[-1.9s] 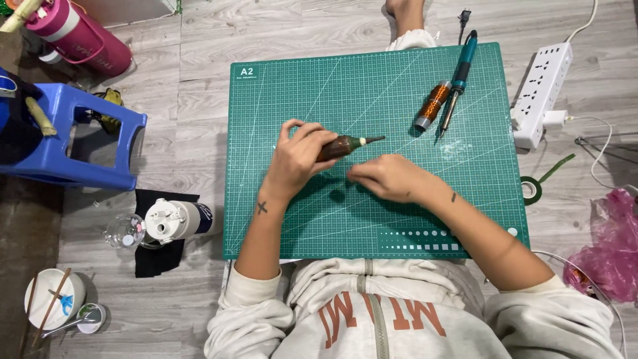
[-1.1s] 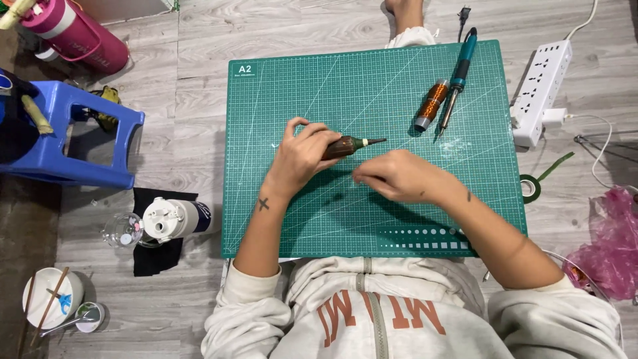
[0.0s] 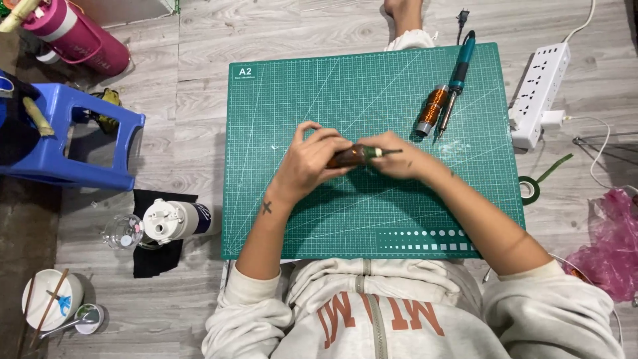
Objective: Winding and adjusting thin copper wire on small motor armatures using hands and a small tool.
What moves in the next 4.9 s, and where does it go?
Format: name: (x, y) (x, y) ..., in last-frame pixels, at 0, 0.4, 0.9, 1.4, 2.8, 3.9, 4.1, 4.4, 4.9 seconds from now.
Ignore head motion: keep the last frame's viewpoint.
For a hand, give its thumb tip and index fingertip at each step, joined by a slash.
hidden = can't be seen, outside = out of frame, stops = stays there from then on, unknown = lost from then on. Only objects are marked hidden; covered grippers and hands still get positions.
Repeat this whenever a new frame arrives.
copper-wound motor armature: (345, 157) (347, 157) (335, 141) (341, 150) (335, 145) (344, 157) (332, 144) (331, 139) (357, 163)
left hand: (352, 167)/(352, 143) (352, 166)/(354, 144) (342, 150)/(340, 127) (351, 159)/(349, 135) (348, 156)/(343, 136) (354, 167)/(350, 148) (347, 156)/(339, 135) (337, 150)/(332, 130) (361, 171)/(365, 151)
right hand: (361, 150)/(352, 156) (368, 136)/(362, 145) (363, 172)/(360, 177) (373, 162)/(367, 164) (363, 153)/(368, 164) (374, 146)/(367, 145) (365, 152)/(363, 158) (357, 155)/(356, 157) (374, 135)/(370, 139)

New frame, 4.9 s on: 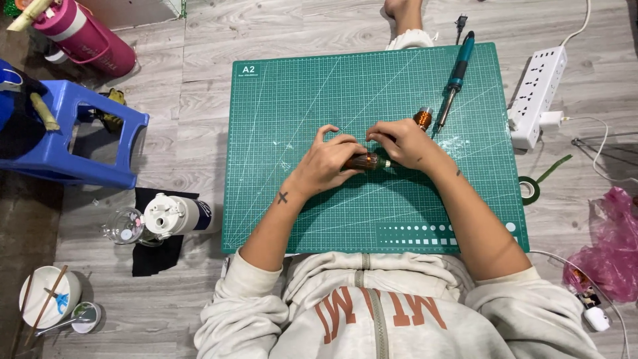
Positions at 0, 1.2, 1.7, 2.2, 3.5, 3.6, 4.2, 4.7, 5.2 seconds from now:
copper-wound motor armature: (357, 162) (326, 136) (334, 142) (335, 143) (178, 117) (190, 115) (288, 115) (323, 129) (348, 150)
spool of copper wire: (421, 122) (408, 141) (418, 143) (418, 126) (437, 94) (436, 95) (448, 109) stops
teal soldering iron: (456, 79) (456, 79) (456, 79) (460, 76) (488, 81) (487, 81) (475, 79) stops
left hand: (360, 170)/(365, 150) (344, 146)/(339, 124) (350, 154)/(346, 130) (348, 156)/(344, 132) (201, 106)/(171, 98) (212, 106)/(184, 92) (314, 126)/(304, 96) (332, 142)/(331, 117) (354, 160)/(354, 140)
right hand: (374, 134)/(369, 138) (415, 147)/(404, 131) (427, 149)/(419, 132) (429, 129)/(418, 112) (458, 103)/(454, 82) (462, 103)/(450, 76) (338, 122)/(332, 75) (352, 148)/(352, 152) (376, 136)/(370, 136)

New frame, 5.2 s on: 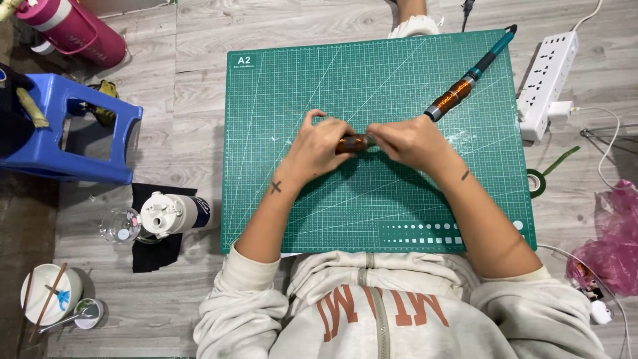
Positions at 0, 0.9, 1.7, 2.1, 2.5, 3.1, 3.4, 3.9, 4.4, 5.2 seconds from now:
copper-wound motor armature: (346, 145) (330, 127) (340, 132) (339, 131) (356, 149) (337, 121) (355, 125) (363, 113) (371, 100) (363, 119)
left hand: (352, 154)/(352, 134) (335, 136)/(331, 117) (352, 143)/(347, 124) (343, 140)/(343, 121) (363, 161)/(363, 141) (347, 133)/(339, 114) (345, 132)/(350, 119) (376, 110)/(378, 111) (368, 130)/(364, 96) (355, 129)/(355, 110)
right hand: (375, 129)/(369, 130) (360, 147)/(360, 151) (374, 140)/(370, 145) (363, 141)/(362, 147) (381, 123)/(375, 128) (361, 137)/(360, 136) (363, 129)/(364, 121) (377, 122)/(374, 120) (374, 115)/(364, 106) (369, 126)/(374, 136)

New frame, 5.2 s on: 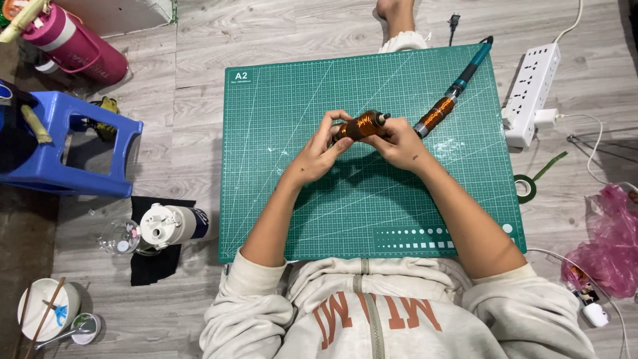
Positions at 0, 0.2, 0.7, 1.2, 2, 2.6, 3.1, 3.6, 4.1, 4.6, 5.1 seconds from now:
copper-wound motor armature: (357, 128) (357, 142) (368, 161) (348, 117) (345, 113) (316, 97) (208, 82) (184, 85) (297, 104) (334, 129) (356, 158)
spool of copper wire: (436, 115) (436, 115) (436, 115) (436, 115) (427, 128) (404, 114) (435, 97) (446, 93) (463, 124) stops
teal soldering iron: (463, 79) (463, 79) (463, 79) (463, 79) (466, 81) (459, 102) (488, 94) (497, 92) (480, 85) stops
left hand: (350, 137)/(349, 120) (351, 151)/(348, 133) (355, 172)/(351, 155) (349, 132)/(334, 118) (344, 122)/(341, 115) (314, 106)/(311, 106) (211, 91)/(217, 92) (192, 95)/(187, 93) (302, 111)/(295, 96) (323, 135)/(331, 118) (337, 160)/(342, 151)
right hand: (363, 134)/(368, 144) (380, 138)/(364, 132) (374, 127)/(371, 125) (362, 143)/(362, 142) (468, 97)/(452, 85) (421, 119)/(422, 101) (456, 104)/(454, 84) (466, 104)/(468, 71) (348, 134)/(337, 104) (350, 129)/(354, 137) (359, 126)/(358, 125)

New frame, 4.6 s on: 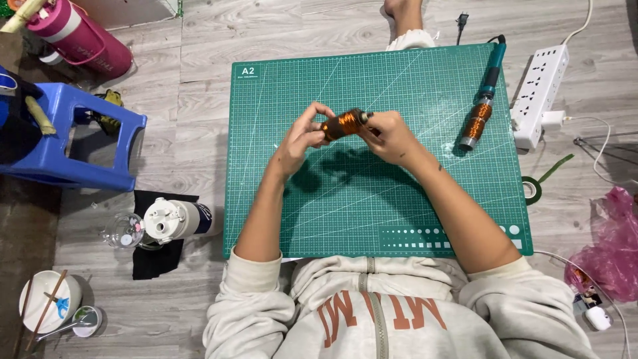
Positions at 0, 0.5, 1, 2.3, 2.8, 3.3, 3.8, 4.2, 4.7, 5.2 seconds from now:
copper-wound motor armature: (340, 126) (361, 156) (339, 112) (361, 155) (344, 111) (362, 156) (344, 112) (361, 157) (348, 113) (363, 158)
left hand: (329, 131)/(337, 115) (342, 157)/(346, 148) (325, 121)/(327, 112) (342, 155)/(349, 145) (332, 122)/(326, 113) (343, 157)/(347, 148) (329, 122)/(327, 112) (342, 153)/(349, 145) (335, 121)/(331, 115) (345, 157)/(350, 149)
right hand: (356, 126)/(359, 134) (365, 123)/(364, 122) (355, 131)/(354, 128) (366, 122)/(364, 120) (361, 140)/(357, 137) (366, 123)/(365, 122) (358, 139)/(354, 137) (366, 121)/(364, 120) (359, 137)/(358, 134) (364, 127)/(364, 127)

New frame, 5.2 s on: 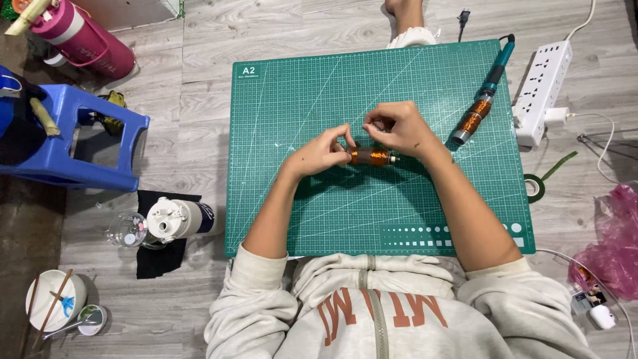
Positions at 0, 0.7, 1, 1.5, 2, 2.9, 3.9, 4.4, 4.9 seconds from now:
copper-wound motor armature: (366, 157) (360, 128) (365, 152) (350, 110) (367, 152) (352, 109) (343, 104) stops
spool of copper wire: (472, 120) (472, 120) (472, 120) (472, 120) (472, 120) hidden (410, 129) stops
teal soldering iron: (491, 82) (491, 82) (491, 82) (491, 82) (491, 82) (491, 82) (496, 101) (504, 100) (505, 121)
left hand: (347, 155)/(352, 148) (344, 133)/(346, 123) (347, 153)/(349, 145) (337, 119)/(336, 112) (351, 152)/(350, 145) (357, 119)/(351, 119) (345, 114)/(341, 119) stops
right hand: (367, 125)/(367, 125) (369, 135)/(366, 130) (367, 126)/(365, 126) (361, 134)/(362, 132) (367, 127)/(367, 127) (392, 129)/(386, 121) (466, 114)/(456, 106) (479, 93)/(465, 84) (464, 130)/(460, 118)

